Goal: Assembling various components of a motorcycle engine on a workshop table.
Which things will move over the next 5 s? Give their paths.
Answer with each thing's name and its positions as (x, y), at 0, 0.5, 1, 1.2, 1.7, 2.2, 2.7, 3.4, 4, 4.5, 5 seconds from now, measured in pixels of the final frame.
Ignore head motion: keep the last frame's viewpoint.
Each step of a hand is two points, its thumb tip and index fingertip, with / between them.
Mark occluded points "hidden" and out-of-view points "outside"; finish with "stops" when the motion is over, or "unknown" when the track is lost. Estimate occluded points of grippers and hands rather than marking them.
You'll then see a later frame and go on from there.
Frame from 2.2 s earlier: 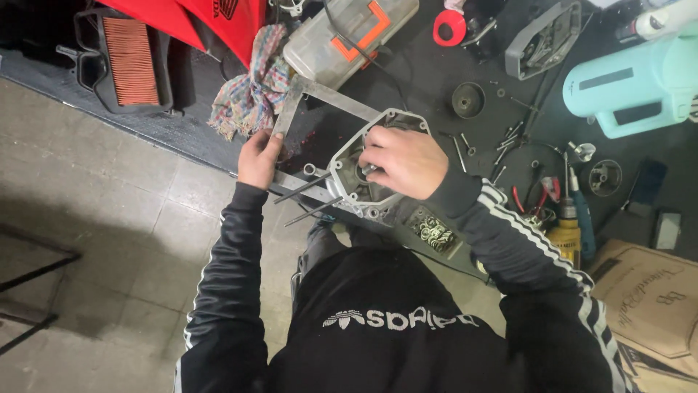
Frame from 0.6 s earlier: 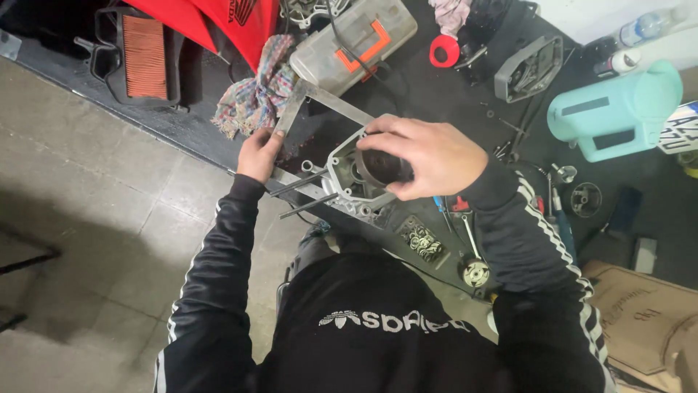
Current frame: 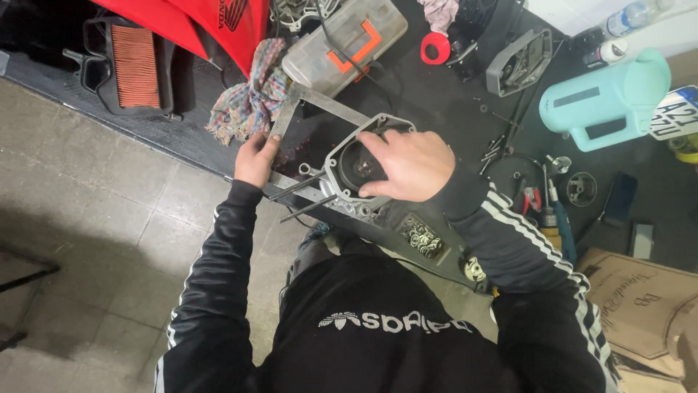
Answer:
dark steel clutch drum: (360, 164) (374, 170) stops
left hand: (276, 137)/(278, 142) (276, 135)/(278, 142) (278, 134)/(280, 140) (274, 131)/(279, 136) (260, 148)/(265, 150) (265, 148)/(268, 153) (277, 148)/(281, 151) (286, 144)/(289, 148) (302, 142)/(303, 142) (300, 143)/(300, 144) (278, 150)/(281, 152)
right hand: (369, 193)/(361, 136) (407, 185)/(431, 168) (411, 215)/(415, 167) (396, 217)/(402, 168) (474, 234)/(478, 228) (498, 204)/(503, 200) (481, 169)/(485, 166) (472, 182)/(481, 180) (479, 182)/(488, 181) (483, 143)/(479, 141) (396, 167)/(405, 156)

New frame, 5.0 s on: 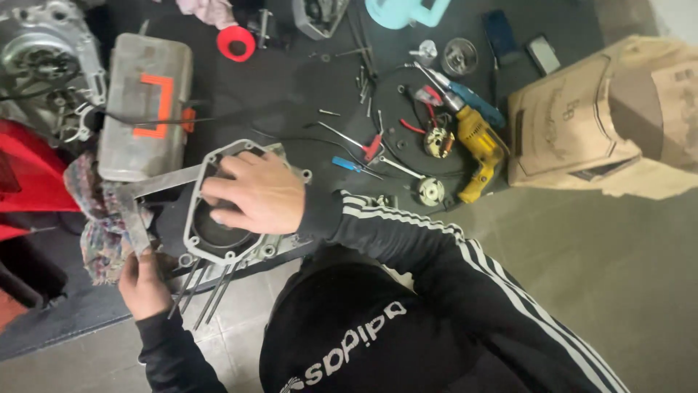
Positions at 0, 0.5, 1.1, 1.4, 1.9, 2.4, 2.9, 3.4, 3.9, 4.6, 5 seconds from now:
left hand: (146, 252)/(156, 246) (148, 255)/(156, 248) (149, 247)/(157, 242) (146, 247)/(155, 239) (73, 353)/(78, 339) (128, 320)/(122, 312) (142, 311)/(129, 306) (143, 330)/(131, 327) (148, 352)/(138, 349) stops
right hand: (216, 218)/(215, 202) (236, 226)/(236, 208) (225, 217)/(232, 213) (233, 218)/(229, 212) (385, 83)/(393, 71) (400, 89)/(408, 82) (395, 86)/(402, 75) (303, 117)/(304, 110) (173, 244)/(181, 224) (193, 247)/(176, 235) (190, 247)/(176, 235)

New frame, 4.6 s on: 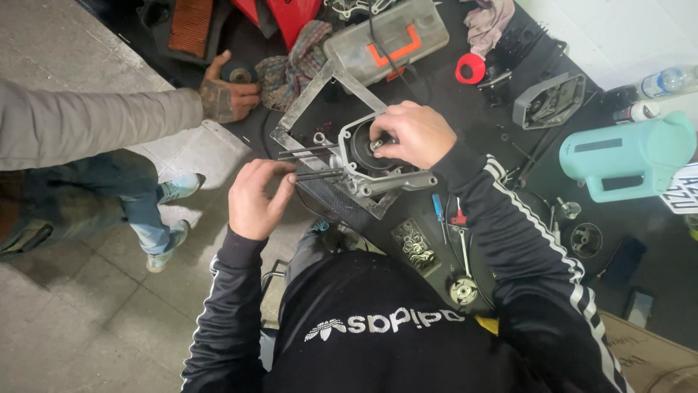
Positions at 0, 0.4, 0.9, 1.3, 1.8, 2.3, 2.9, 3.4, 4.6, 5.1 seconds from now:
round silver clutch shoe assembly: (462, 290) (462, 290) (462, 290) (462, 290) (462, 290) (462, 290) (462, 290) (462, 290) (465, 279) (532, 253)
short dark metal sleeve: (382, 142) (385, 142) (462, 134) hidden hidden hidden hidden hidden hidden hidden
left hand: (293, 177)/(291, 169) (292, 180)/(290, 173) (294, 179)/(292, 171) (309, 179)/(308, 170) (316, 173)/(315, 163) (337, 167)/(338, 159) (347, 168)/(349, 159) (383, 218)/(390, 207) (381, 175)/(367, 113) (379, 188)/(385, 123)
right hand: (378, 155)/(378, 138) (383, 153)/(384, 138) (454, 140)/(466, 134) (420, 120)/(418, 109) (371, 132)/(380, 126) (365, 155)/(374, 138) (355, 137)/(359, 135) (436, 259)/(444, 257) (460, 293)/(478, 266) (573, 277)/(537, 224)

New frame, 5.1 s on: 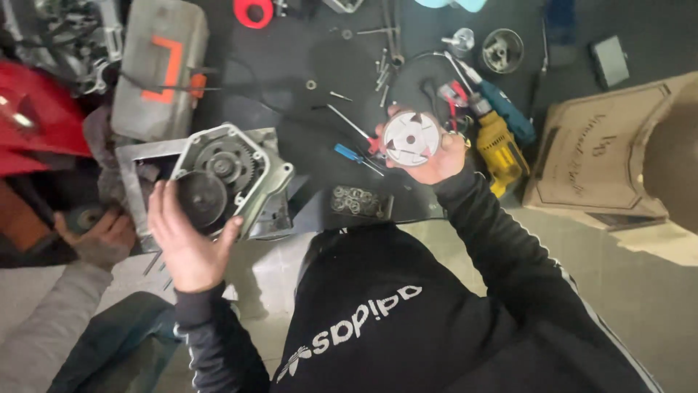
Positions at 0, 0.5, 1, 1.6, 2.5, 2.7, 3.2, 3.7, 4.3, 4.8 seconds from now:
dark steel clutch drum: (200, 199) (200, 199) (200, 199) (200, 199) (200, 199) (205, 202) (199, 194) (200, 193) (196, 191) (176, 189)
round silver clutch shoe assembly: (411, 139) (222, 163) (188, 190) (192, 195) (192, 203) (207, 201) (200, 193) (201, 192) (197, 190) (179, 186)
left hand: (238, 219)/(165, 184) (237, 225)/(139, 193) (237, 225)/(143, 193) (231, 232)/(180, 202) (246, 262)/(230, 247) (230, 227)/(188, 191) (228, 213)/(193, 180) (227, 212)/(193, 179) (226, 218)/(180, 165) (215, 218)/(169, 159)
right hand: (449, 138)/(391, 110) (246, 189)/(206, 130) (208, 207)/(159, 173) (242, 208)/(203, 190) (348, 216)/(359, 209) (352, 205)/(361, 200) (353, 208)/(359, 200) (357, 208)/(363, 200) (361, 210)/(366, 203) (368, 207)/(374, 201)

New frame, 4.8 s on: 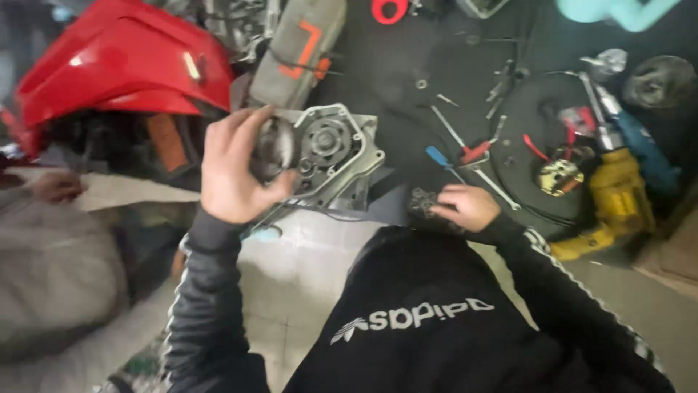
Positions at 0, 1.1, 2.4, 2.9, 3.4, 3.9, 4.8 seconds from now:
dark steel clutch drum: (270, 147) (431, 176) (488, 175) (495, 174) (492, 177) (469, 188) (449, 204)
round silver clutch shoe assembly: (274, 145) (404, 177) (408, 159) stops
left hand: (293, 180)/(272, 121) (384, 167)/(408, 162) (406, 167)/(398, 146) (403, 168)/(399, 154) (406, 170)/(400, 166) (444, 211)/(453, 194) (303, 167)/(304, 156)
right hand: (434, 213)/(442, 209) (425, 200)/(438, 157) (518, 176)/(482, 160) (530, 178)/(492, 150) (526, 178)/(492, 154) (494, 184)/(468, 166) (466, 194)/(444, 178)

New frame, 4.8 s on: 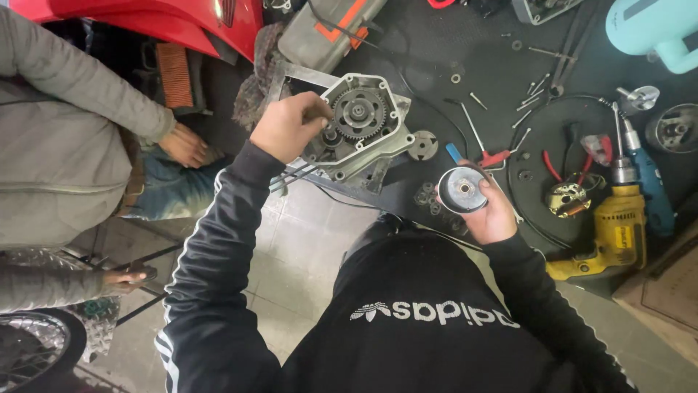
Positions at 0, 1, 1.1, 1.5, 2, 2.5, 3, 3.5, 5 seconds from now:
dark steel clutch drum: (464, 189) (466, 189) (467, 187) (412, 147) (314, 119) (314, 126) (319, 126) (316, 130) (323, 126)
short dark metal sleeve: hidden (328, 131) (324, 127) (248, 154) hidden hidden hidden hidden (280, 103)
left hand: (323, 123)/(326, 111) (336, 141)/(326, 124) (333, 135)/(323, 119) (238, 130)/(251, 135) (265, 138)/(276, 134) (285, 119)/(290, 117) (287, 121)/(292, 119) (283, 121)/(288, 118) (300, 107)/(300, 90)
right hand: (483, 182)/(461, 164) (484, 183)/(463, 165) (488, 180)/(464, 162) (433, 127)/(416, 116) (317, 94)/(311, 88) (332, 116)/(334, 99) (333, 107)/(330, 96) (342, 109)/(361, 110) (502, 162)/(497, 170)

